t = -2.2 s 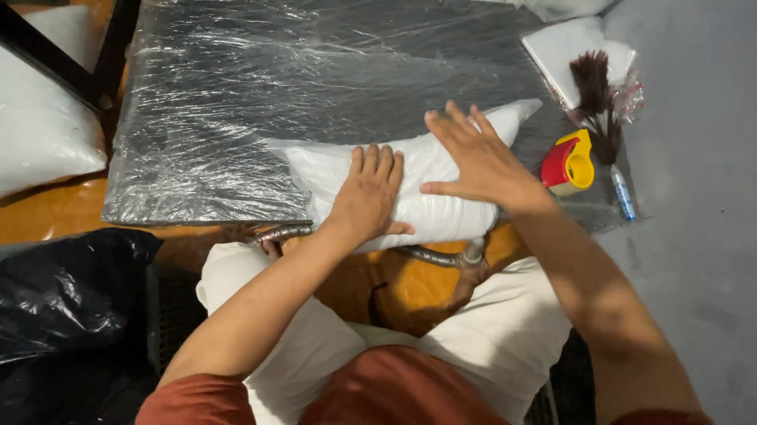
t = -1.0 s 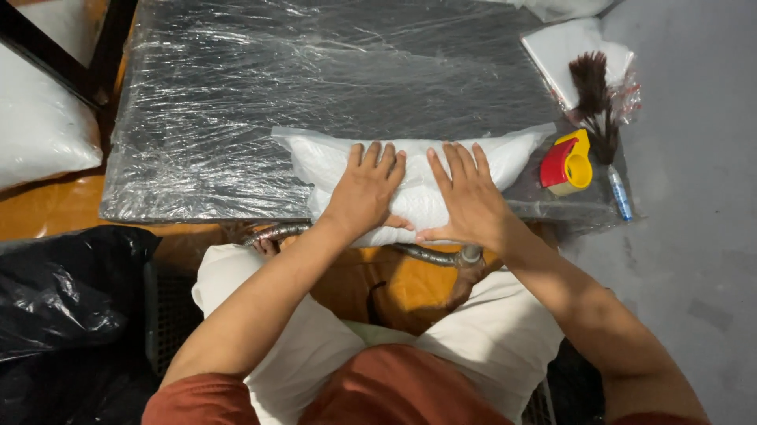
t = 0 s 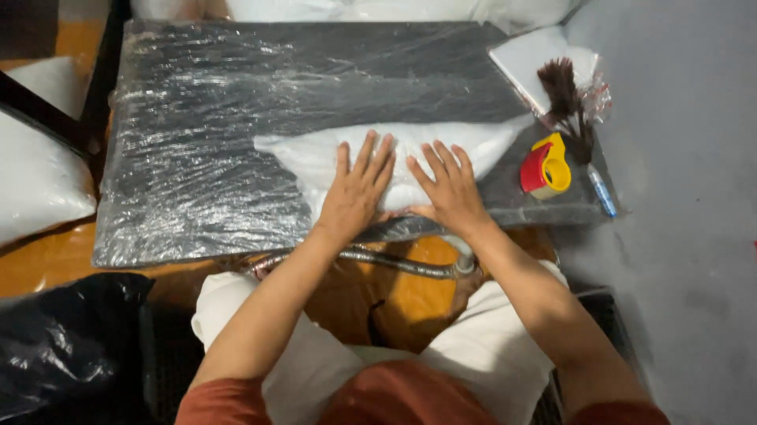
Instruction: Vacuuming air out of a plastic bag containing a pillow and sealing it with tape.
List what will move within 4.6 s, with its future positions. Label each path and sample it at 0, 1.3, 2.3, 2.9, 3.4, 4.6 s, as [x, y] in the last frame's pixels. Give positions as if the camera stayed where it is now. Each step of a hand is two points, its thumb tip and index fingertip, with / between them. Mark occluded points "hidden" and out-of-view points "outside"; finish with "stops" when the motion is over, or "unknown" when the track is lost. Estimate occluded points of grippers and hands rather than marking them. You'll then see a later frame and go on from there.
white pillow in clear plastic bag: [393, 168] [396, 166] [390, 164] [380, 170] [377, 172] [384, 162]
red and yellow tape dispenser: [545, 166] [545, 166] [588, 137] [450, 105] [416, 118] [404, 140]
left hand: [388, 211]/[392, 151] [388, 218]/[410, 160] [382, 195]/[403, 158] [384, 196]/[400, 160] [384, 198]/[400, 161] [396, 211]/[379, 144]
right hand: [408, 205]/[406, 156] [408, 212]/[415, 154] [600, 146]/[603, 145] [484, 70]/[465, 75] [439, 83]/[428, 92] [404, 115]/[402, 140]

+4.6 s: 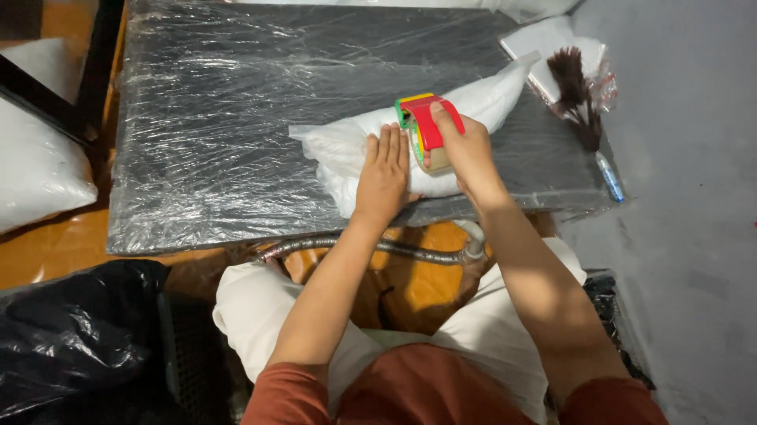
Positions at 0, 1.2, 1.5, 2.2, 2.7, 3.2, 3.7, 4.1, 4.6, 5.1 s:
white pillow in clear plastic bag: [406, 151] [411, 148] [416, 151] [424, 155] [422, 157] [422, 157] [417, 158] stops
red and yellow tape dispenser: [431, 130] [448, 243] [446, 246] [439, 252] [441, 246] [440, 246] [435, 247] [430, 245] [479, 255] [573, 145]
left hand: [415, 202]/[402, 133] [416, 198]/[401, 127] [416, 207]/[406, 134] [434, 212]/[432, 154] [430, 210]/[431, 156] stops
right hand: [435, 104]/[429, 130] [450, 248]/[438, 258] [444, 248]/[435, 262] [434, 256]/[428, 270] [434, 242]/[428, 264] [431, 239]/[426, 259] [426, 241]/[425, 262] [422, 240]/[419, 258] [480, 244]/[474, 258] [551, 152]/[569, 162]

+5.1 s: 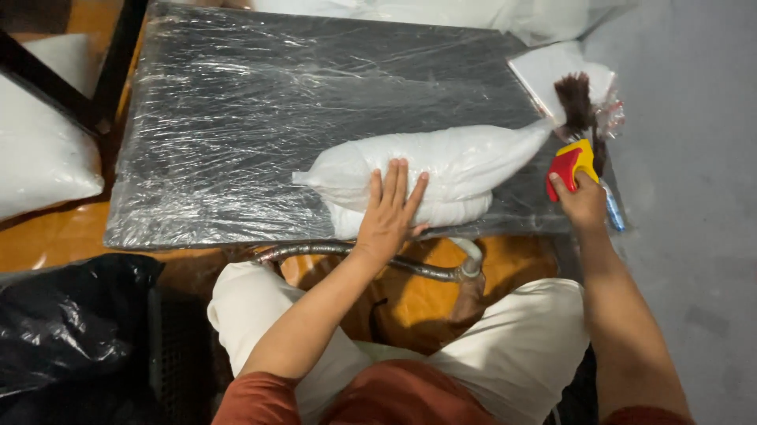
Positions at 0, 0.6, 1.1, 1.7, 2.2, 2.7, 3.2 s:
left hand: [426, 226]/[426, 174] [434, 227]/[433, 174] [433, 225]/[427, 171] [434, 221]/[431, 162] [427, 212]/[418, 138] [438, 211]/[417, 137] [456, 164]/[419, 109]
right hand: [551, 176]/[569, 186] [502, 149]/[494, 120] [406, 153]/[424, 133] [420, 108]/[437, 113] [425, 206]/[447, 146] [426, 214]/[446, 145] [413, 225]/[438, 157]

